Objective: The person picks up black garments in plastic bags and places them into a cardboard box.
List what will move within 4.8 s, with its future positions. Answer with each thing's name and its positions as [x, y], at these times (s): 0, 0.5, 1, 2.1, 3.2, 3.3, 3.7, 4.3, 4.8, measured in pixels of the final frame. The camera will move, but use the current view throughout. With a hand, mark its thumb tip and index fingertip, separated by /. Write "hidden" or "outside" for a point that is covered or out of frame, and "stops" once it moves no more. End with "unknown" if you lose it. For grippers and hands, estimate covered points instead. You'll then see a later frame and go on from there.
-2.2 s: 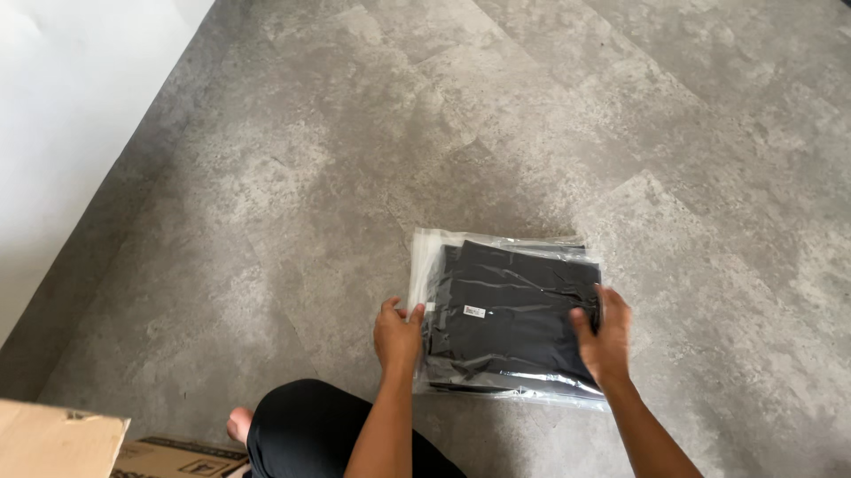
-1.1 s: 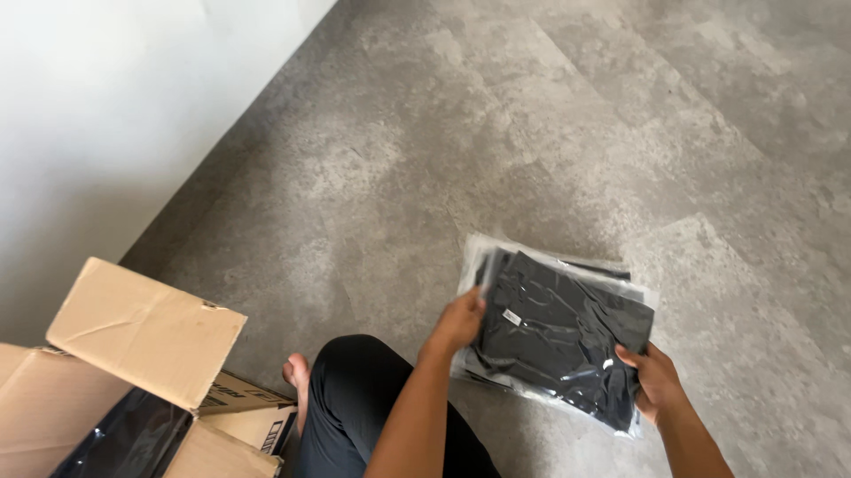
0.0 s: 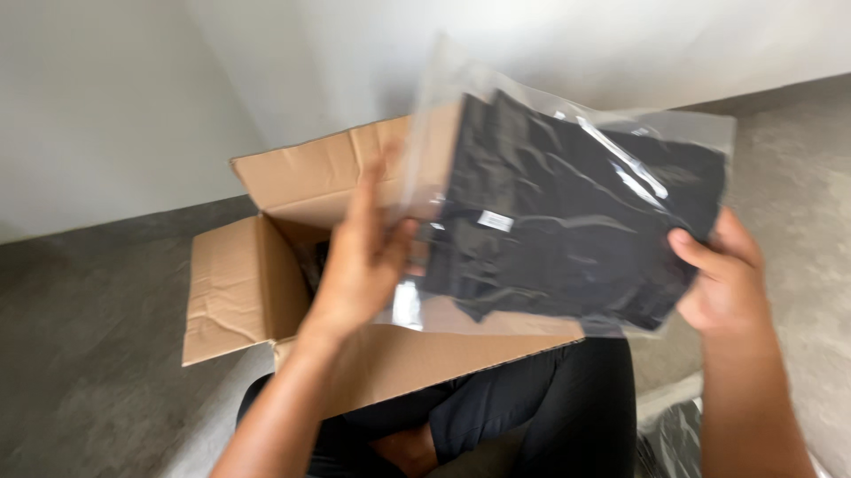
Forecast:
black garment in clear plastic bag: [569, 215] [404, 231] [396, 257] [393, 276] [425, 242] stops
navy garment in clear plastic bag: [675, 441] [675, 441] [675, 441] [675, 441] [675, 441] [675, 441] [675, 441] outside outside
left hand: [409, 228]/[385, 150] [291, 287]/[280, 248] [308, 307]/[293, 286] [331, 293]/[353, 266] [610, 307]/[626, 290] [674, 345]/[688, 326] [736, 436]/[726, 395] [701, 427]/[697, 422] [707, 438]/[697, 434]
right hand: [673, 239]/[679, 191] [465, 200]/[468, 169] [448, 243]/[452, 185] [447, 290]/[424, 261] [613, 270]/[606, 259] [648, 309]/[641, 299] outside outside outside

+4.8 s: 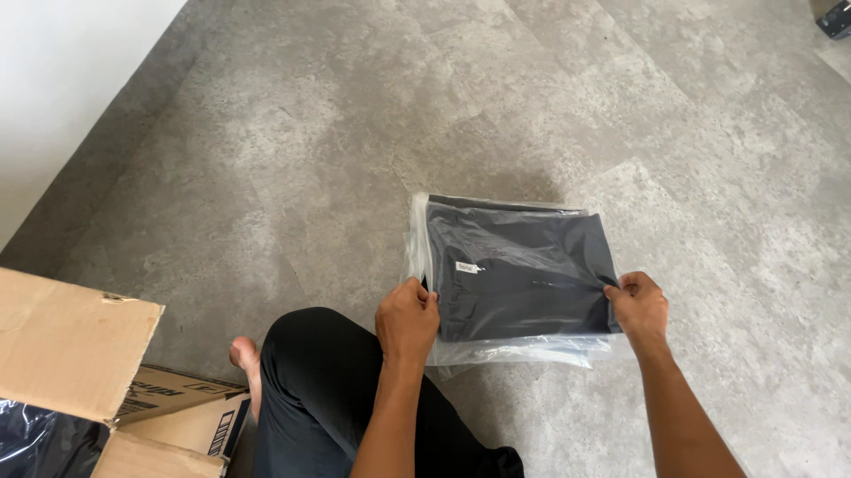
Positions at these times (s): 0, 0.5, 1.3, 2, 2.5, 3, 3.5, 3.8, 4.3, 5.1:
navy garment in clear plastic bag: [519, 276] [515, 280] [514, 284] [515, 274] [407, 297] [124, 416] outside outside outside outside
left hand: [433, 298]/[424, 307] [434, 299]/[430, 302] [423, 291]/[430, 282] [413, 302]/[414, 272] [230, 454]/[225, 382] outside unknown
right hand: [605, 291]/[618, 289] [577, 278]/[587, 273] [593, 279]/[586, 274] [602, 270]/[598, 246] [499, 247]/[490, 202] [209, 325]/[159, 262] outside outside outside outside

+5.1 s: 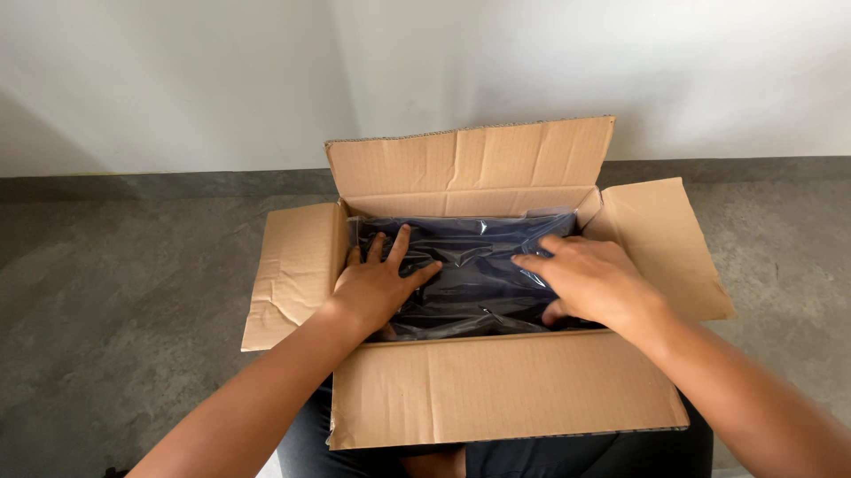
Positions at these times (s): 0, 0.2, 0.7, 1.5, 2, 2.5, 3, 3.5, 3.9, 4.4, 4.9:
navy garment in clear plastic bag: [468, 276] [468, 278] [465, 278] [459, 267] [460, 255] stops
left hand: [382, 329]/[430, 266] [372, 325]/[430, 264] [379, 338]/[433, 266] [429, 261]/[432, 263] [745, 325]/[757, 293] outside outside outside outside outside outside
right hand: [552, 319]/[526, 265] [578, 306]/[524, 264] [558, 322]/[519, 262] [531, 303]/[512, 276] [744, 325]/[744, 306] outside outside outside outside outside outside

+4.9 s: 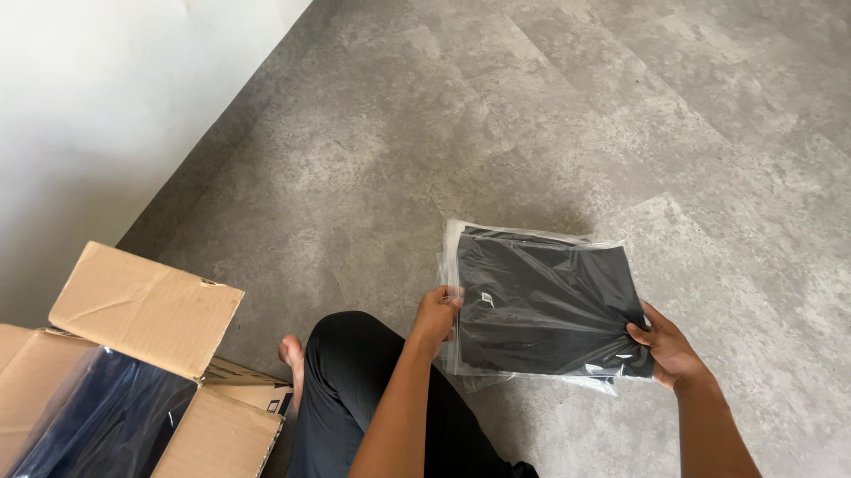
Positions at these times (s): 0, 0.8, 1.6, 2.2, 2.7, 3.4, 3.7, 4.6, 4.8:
black garment in clear plastic bag: [545, 305] [433, 240] outside outside outside [83, 477] [81, 453] [194, 457] [160, 465]
left hand: [454, 299]/[467, 295] [322, 286]/[322, 251] outside outside outside outside outside outside outside
right hand: [624, 324]/[621, 300] [523, 240]/[512, 204] outside [32, 440]/outside outside outside outside outside/[93, 471] outside

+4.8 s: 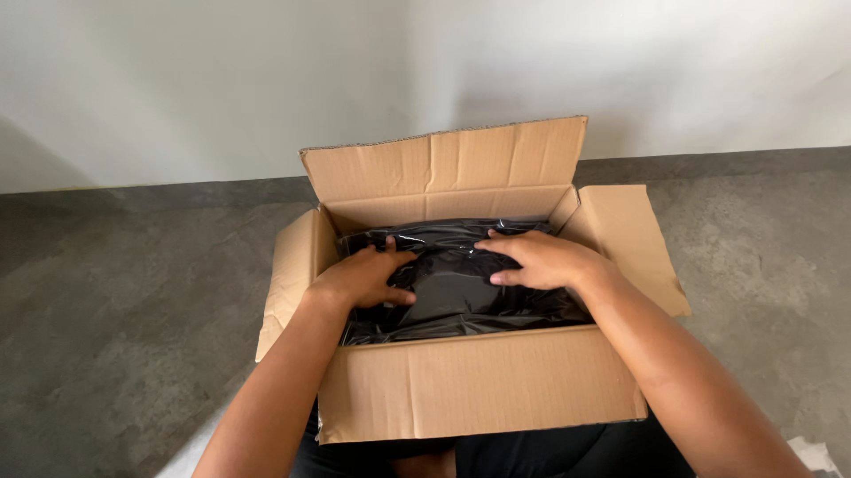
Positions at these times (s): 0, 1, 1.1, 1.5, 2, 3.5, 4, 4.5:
black garment in clear plastic bag: [452, 281] [360, 223] [360, 223] [360, 223] [360, 223] [360, 223] [360, 223] hidden
black garment in clear plastic bag: outside outside outside outside outside outside [808, 247] [398, 182]
left hand: [414, 303]/[414, 255] [727, 332]/[745, 296] [767, 371]/[787, 336] [767, 397]/[745, 351] [743, 386]/[736, 382] [840, 349]/outside [620, 210]/[634, 159] [266, 207]/[256, 159]
right hand: [493, 278]/[479, 243] [726, 290]/[729, 279] [772, 336]/[775, 324] outside outside outside [814, 297]/[825, 256] [551, 164]/[547, 111]

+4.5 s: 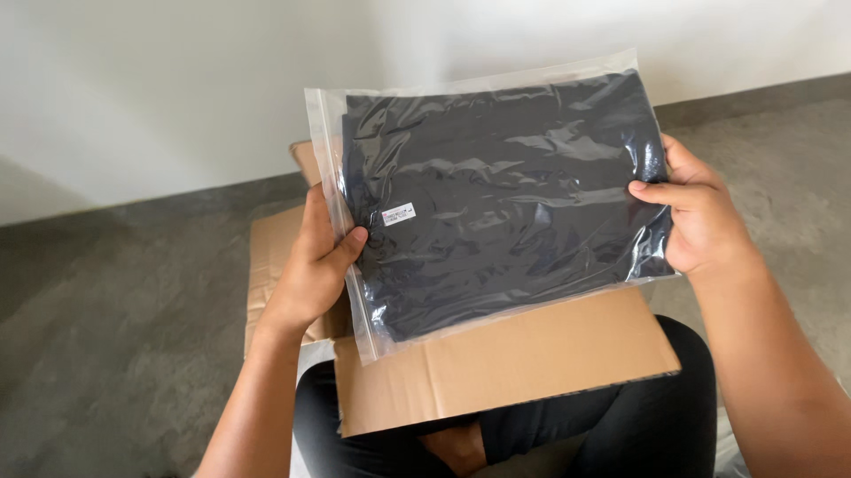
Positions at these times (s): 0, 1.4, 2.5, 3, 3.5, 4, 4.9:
black garment in clear plastic bag: [499, 206] [454, 258] [474, 266] [465, 255] [460, 255] [439, 236] [439, 236]
left hand: [360, 226]/[353, 182] [395, 310]/[397, 241] [429, 266]/[424, 231] [436, 258]/[433, 241] [424, 269]/[435, 248] [565, 253]/[571, 235] outside
right hand: [633, 191]/[628, 139] [520, 286]/[481, 233] [503, 238]/[492, 219] [510, 259]/[490, 229] [514, 257]/[486, 239] [680, 227]/[701, 180] outside

